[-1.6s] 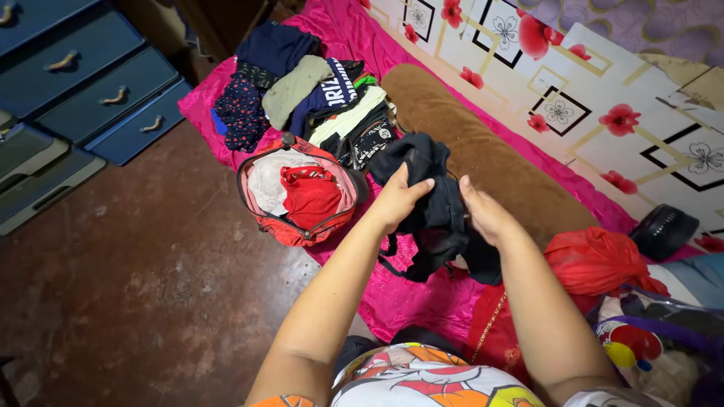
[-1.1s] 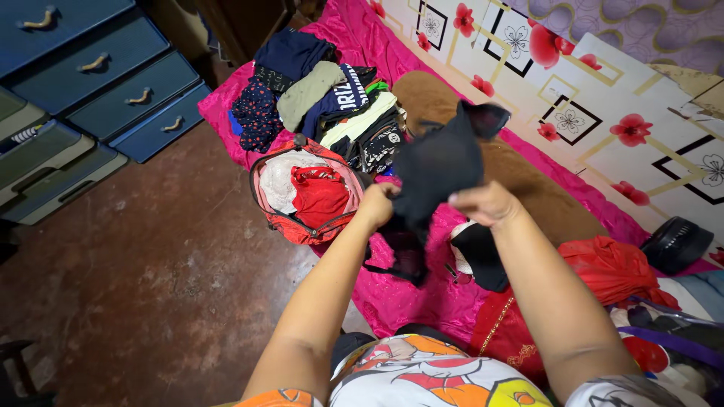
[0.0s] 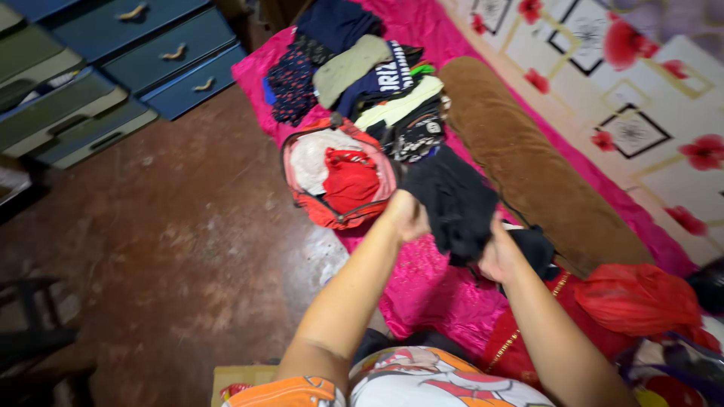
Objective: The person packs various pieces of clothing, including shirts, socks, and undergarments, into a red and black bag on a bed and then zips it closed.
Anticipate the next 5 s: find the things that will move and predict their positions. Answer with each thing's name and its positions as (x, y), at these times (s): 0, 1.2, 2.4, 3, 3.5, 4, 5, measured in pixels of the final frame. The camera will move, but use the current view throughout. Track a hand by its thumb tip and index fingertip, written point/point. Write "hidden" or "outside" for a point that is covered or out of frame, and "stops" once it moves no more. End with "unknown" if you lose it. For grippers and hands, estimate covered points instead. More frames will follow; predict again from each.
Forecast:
red and black bag: (337, 175) (319, 182) (299, 171) (302, 169) (329, 159) stops
soft black garment: (452, 203) (286, 146) (283, 160) (283, 164) (311, 133) (334, 131) (334, 131)
black padded bra with white layer: (527, 251) (527, 251) (527, 251) (527, 251) (527, 251) (495, 301) (462, 282)
cream undergarment: hidden (465, 275) (465, 275) (465, 275) (465, 275) (465, 275) (483, 267)
left hand: (427, 169)/(456, 177) (268, 171)/(275, 156) (267, 145)/(270, 123) (273, 124)/(273, 123) (318, 156)/(318, 133) (396, 230)/(403, 199) (428, 278)/(431, 283)
right hand: (492, 213)/(467, 212) (286, 181)/(293, 142) (277, 178)/(279, 153) (292, 161)/(299, 146) (327, 130)/(353, 107) (497, 310)/(524, 324) (462, 289)/(474, 282)

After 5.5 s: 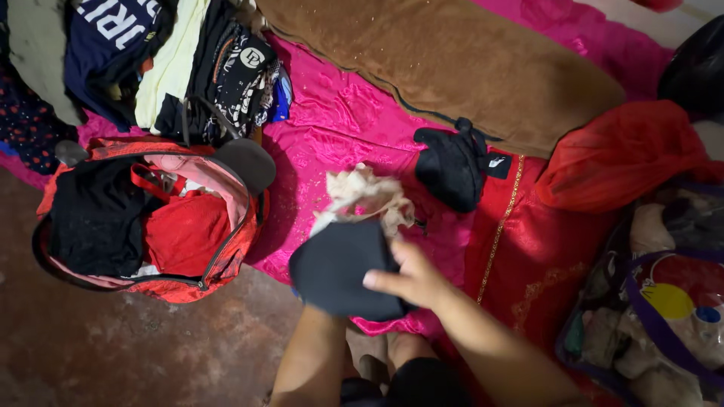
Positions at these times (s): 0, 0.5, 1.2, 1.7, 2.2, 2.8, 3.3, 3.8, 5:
red and black bag: (153, 218) (153, 218) (153, 218) (153, 218) (153, 218) (191, 251) (99, 283) (143, 235) (152, 258)
black padded bra with white layer: (345, 269) (391, 234) (322, 243) (217, 307) (127, 302) (34, 297) (74, 277) (103, 268) (74, 279)
cream undergarment: (362, 198) (362, 198) (390, 162) (270, 233) (153, 287) (140, 285) (184, 248) (152, 199) (152, 199)
left hand: (356, 214)/(375, 197) (316, 245)/(361, 232) (312, 255)/(312, 240) (242, 267)/(256, 240) (10, 293)/outside (151, 311)/(141, 279) (166, 220)/(159, 206) (66, 192)/(81, 179) (152, 282)/(153, 252)
right hand: (372, 280)/(364, 243) (413, 227)/(408, 207) (394, 157)/(392, 140) (276, 245)/(273, 190) (156, 301)/(186, 263) (249, 203)/(252, 202) (144, 263)/(150, 266) (162, 165)/(171, 166) (152, 324)/(158, 289)

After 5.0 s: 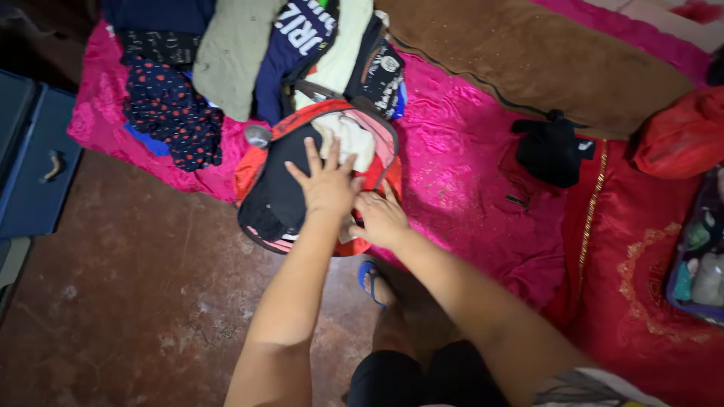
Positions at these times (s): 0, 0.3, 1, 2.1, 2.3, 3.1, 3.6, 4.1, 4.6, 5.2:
red and black bag: (320, 181) (317, 166) (317, 151) (317, 151) (317, 151) (317, 151) (339, 168) (300, 190) (298, 177) (322, 174)
black padded bra with white layer: (283, 187) (278, 178) (284, 159) stops
black strappy bra: (551, 149) (551, 149) (579, 106) (551, 124) (540, 133) (473, 126) (375, 156) (302, 179) hidden hidden
crimson red bra: (518, 172) (518, 172) (518, 172) (551, 120) (585, 94) (504, 151) (353, 128) (302, 225) (306, 213) (302, 209)
left hand: (362, 182)/(356, 156) (343, 177)/(348, 151) (465, 178)/(448, 163) (523, 145)/(509, 136) (513, 152)/(498, 143) (454, 139)/(470, 125) (376, 225)/(353, 209) (321, 270)/(317, 261) (319, 236)/(316, 230) (253, 205)/(254, 214)
right hand: (348, 231)/(351, 198) (384, 194)/(380, 194) (587, 124)/(603, 120) (567, 118)/(592, 122) (590, 96)/(584, 94) (545, 148)/(506, 120) (382, 131)/(360, 104) (332, 211)/(314, 187) (342, 226)/(321, 190) (301, 221)/(272, 192)

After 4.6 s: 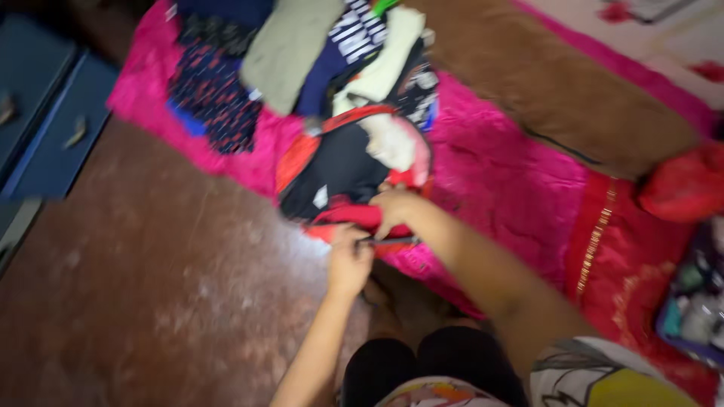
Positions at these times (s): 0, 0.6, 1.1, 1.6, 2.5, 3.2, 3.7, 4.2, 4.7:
red and black bag: (356, 181) (374, 185) (382, 196) (381, 178) (388, 187) (385, 193) (382, 193) (383, 186) (380, 183)
crimson red bra: (356, 217) (368, 211) (405, 226) stops
left hand: (364, 243)/(364, 235) (308, 195)/(306, 204) (346, 203)/(340, 201) (404, 189)/(387, 148) (397, 177)/(378, 145) (426, 241)/(425, 237) (448, 257)/(442, 247) (442, 246)/(438, 243) (440, 243)/(439, 237)
right hand: (382, 239)/(368, 200) (347, 224)/(328, 188) (354, 211)/(337, 183) (453, 143)/(455, 143) (459, 226)/(458, 216) (445, 236)/(444, 236) (449, 245)/(447, 242) (450, 248)/(448, 241) (444, 250)/(450, 245)

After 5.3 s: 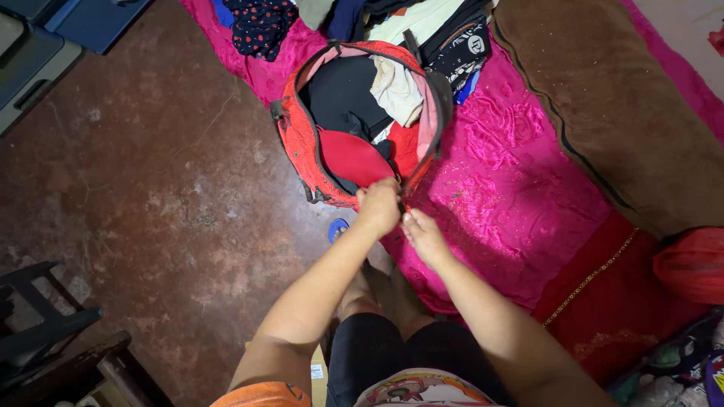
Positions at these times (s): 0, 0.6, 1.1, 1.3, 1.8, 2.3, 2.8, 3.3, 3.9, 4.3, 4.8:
red and black bag: (362, 127) (369, 133) (366, 148) (373, 153) (359, 140) (365, 153) (356, 164) (355, 159) (360, 145) (356, 141) (361, 147)
left hand: (397, 202)/(398, 195) (381, 184)/(384, 171) (381, 184)/(378, 176) (386, 200)/(389, 192) (375, 179)/(374, 165) (376, 176)/(371, 163) (379, 179)/(375, 137) (377, 187)/(376, 165) (379, 188)/(383, 172) (371, 150)/(361, 125) (329, 60)/(316, 40)
right hand: (404, 214)/(404, 226) (403, 239)/(399, 249) (376, 214)/(391, 200) (384, 209)/(392, 207) (379, 209)/(388, 212) (383, 220)/(393, 226) (382, 146)/(383, 138) (376, 190)/(389, 183) (374, 200)/(383, 191) (372, 192)/(385, 191) (376, 221)/(386, 221)

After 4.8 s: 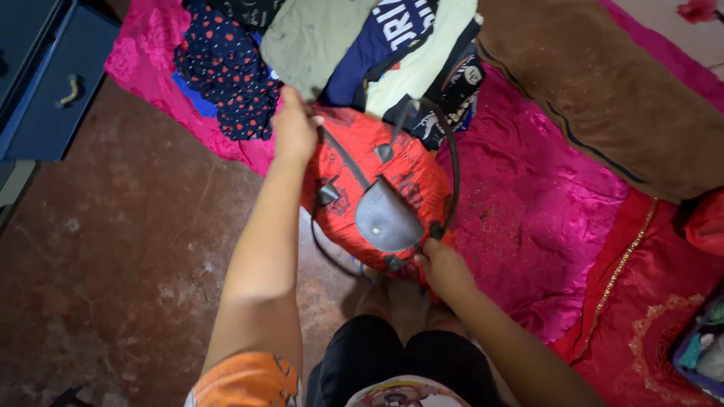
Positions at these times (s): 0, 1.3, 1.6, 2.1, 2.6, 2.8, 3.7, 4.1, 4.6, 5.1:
red and black bag: (379, 192) (363, 225) (364, 206) (330, 246) (287, 397) outside outside outside hidden hidden
left hand: (315, 117)/(297, 103) (340, 264)/(342, 248) (341, 283)/(347, 273) (311, 218)/(303, 199) (212, 362)/(235, 328) outside/(213, 375) outside outside outside outside
right hand: (417, 257)/(427, 253) (370, 221)/(362, 202) (408, 149)/(409, 148) (280, 220)/(275, 222) outside/(8, 371) unknown

